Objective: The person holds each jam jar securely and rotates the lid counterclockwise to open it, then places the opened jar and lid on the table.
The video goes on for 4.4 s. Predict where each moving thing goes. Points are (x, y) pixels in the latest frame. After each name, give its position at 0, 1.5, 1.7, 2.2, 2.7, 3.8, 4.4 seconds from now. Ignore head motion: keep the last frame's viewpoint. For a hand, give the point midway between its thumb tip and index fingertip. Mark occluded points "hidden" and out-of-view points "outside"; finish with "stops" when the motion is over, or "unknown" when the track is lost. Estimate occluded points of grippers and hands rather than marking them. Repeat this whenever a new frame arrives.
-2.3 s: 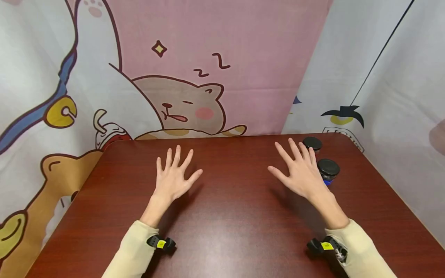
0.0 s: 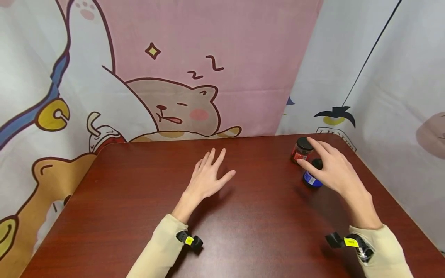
left hand: (235, 160) (262, 164) (266, 165) (276, 168) unknown
right hand: (309, 151) (320, 158) (320, 159) (322, 163) (320, 166) (316, 171) (316, 171)

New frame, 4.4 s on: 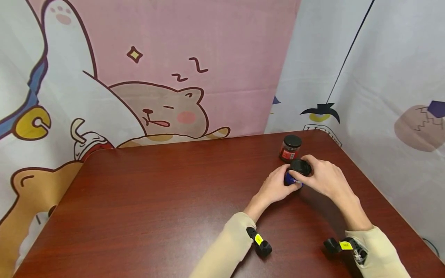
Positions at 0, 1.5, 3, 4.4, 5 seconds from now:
blue-labeled jam jar: (294, 175) (286, 171) (262, 167) (228, 166) (222, 166)
black jar lid with white underside: (300, 168) (292, 161) (269, 157) (232, 156) (225, 156)
left hand: (302, 174) (296, 170) (276, 168) (240, 165) (234, 167)
right hand: (302, 168) (295, 162) (271, 158) (233, 157) (223, 158)

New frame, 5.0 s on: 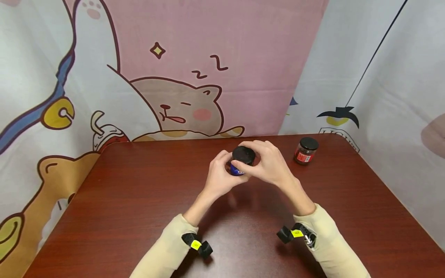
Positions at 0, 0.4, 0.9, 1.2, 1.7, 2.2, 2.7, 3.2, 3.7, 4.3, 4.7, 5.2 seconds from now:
blue-labeled jam jar: (239, 165) (238, 166) (237, 167) (237, 169) (236, 180) (233, 174) (228, 166) (228, 167) (228, 170) (228, 178) (225, 178) (221, 176)
black jar lid with white underside: (243, 155) (241, 156) (240, 157) (239, 159) (237, 164) (235, 160) (234, 155) (235, 156) (233, 159) (230, 164) (227, 162) (228, 156)
left hand: (250, 167) (248, 168) (248, 172) (248, 174) (245, 182) (243, 176) (239, 167) (240, 166) (241, 172) (238, 180) (236, 179) (231, 179)
right hand: (241, 157) (239, 158) (237, 159) (236, 161) (233, 168) (234, 160) (234, 157) (233, 159) (232, 162) (229, 166) (226, 164) (227, 157)

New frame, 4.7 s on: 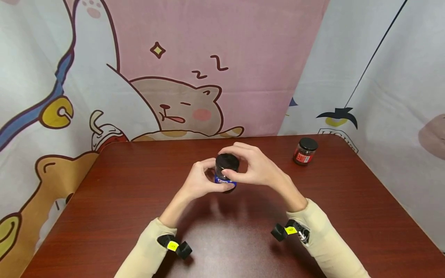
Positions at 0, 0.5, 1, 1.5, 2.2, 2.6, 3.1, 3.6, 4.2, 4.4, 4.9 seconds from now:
blue-labeled jam jar: (225, 178) (221, 177) (214, 172) (206, 167) (197, 164) (191, 162) (183, 159) (182, 159) (179, 159) (178, 159) (174, 161)
black jar lid with white underside: (227, 162) (228, 157) (226, 155) (225, 151) (219, 153) (216, 155) (212, 156) (207, 161) (200, 164) (199, 165) (195, 165)
left hand: (236, 179) (231, 179) (225, 176) (216, 171) (207, 169) (201, 167) (192, 161) (189, 160) (187, 160) (186, 160) (183, 161)
right hand: (226, 165) (227, 157) (226, 156) (228, 153) (221, 156) (219, 156) (214, 158) (210, 162) (204, 166) (202, 167) (198, 167)

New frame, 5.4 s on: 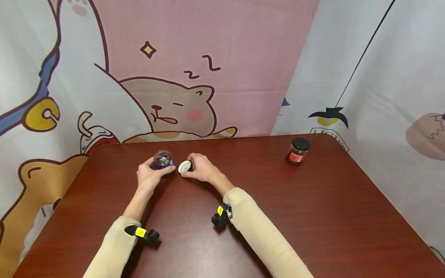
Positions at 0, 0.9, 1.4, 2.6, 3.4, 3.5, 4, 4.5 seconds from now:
left hand: (173, 162) (169, 162) (168, 163) (164, 150) (165, 143) (167, 143) (180, 144) (195, 147)
right hand: (190, 169) (187, 170) (189, 168) (191, 160) (205, 150) (208, 149) (217, 148) (223, 149)

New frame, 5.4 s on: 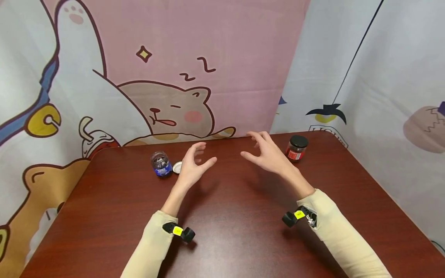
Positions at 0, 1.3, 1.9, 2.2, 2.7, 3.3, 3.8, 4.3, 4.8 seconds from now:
red-labeled jam jar with black lid: (296, 149) (296, 149) (296, 149) (296, 149) (295, 149) (294, 151) (292, 154) (285, 151) (279, 150)
left hand: (216, 151) (235, 152) (247, 153) (252, 154) (259, 155) (268, 157) (278, 159) (286, 156) (287, 151)
right hand: (249, 144) (287, 138) (300, 139) (301, 140) (300, 139) (299, 144) (297, 147) (290, 145) (284, 144)

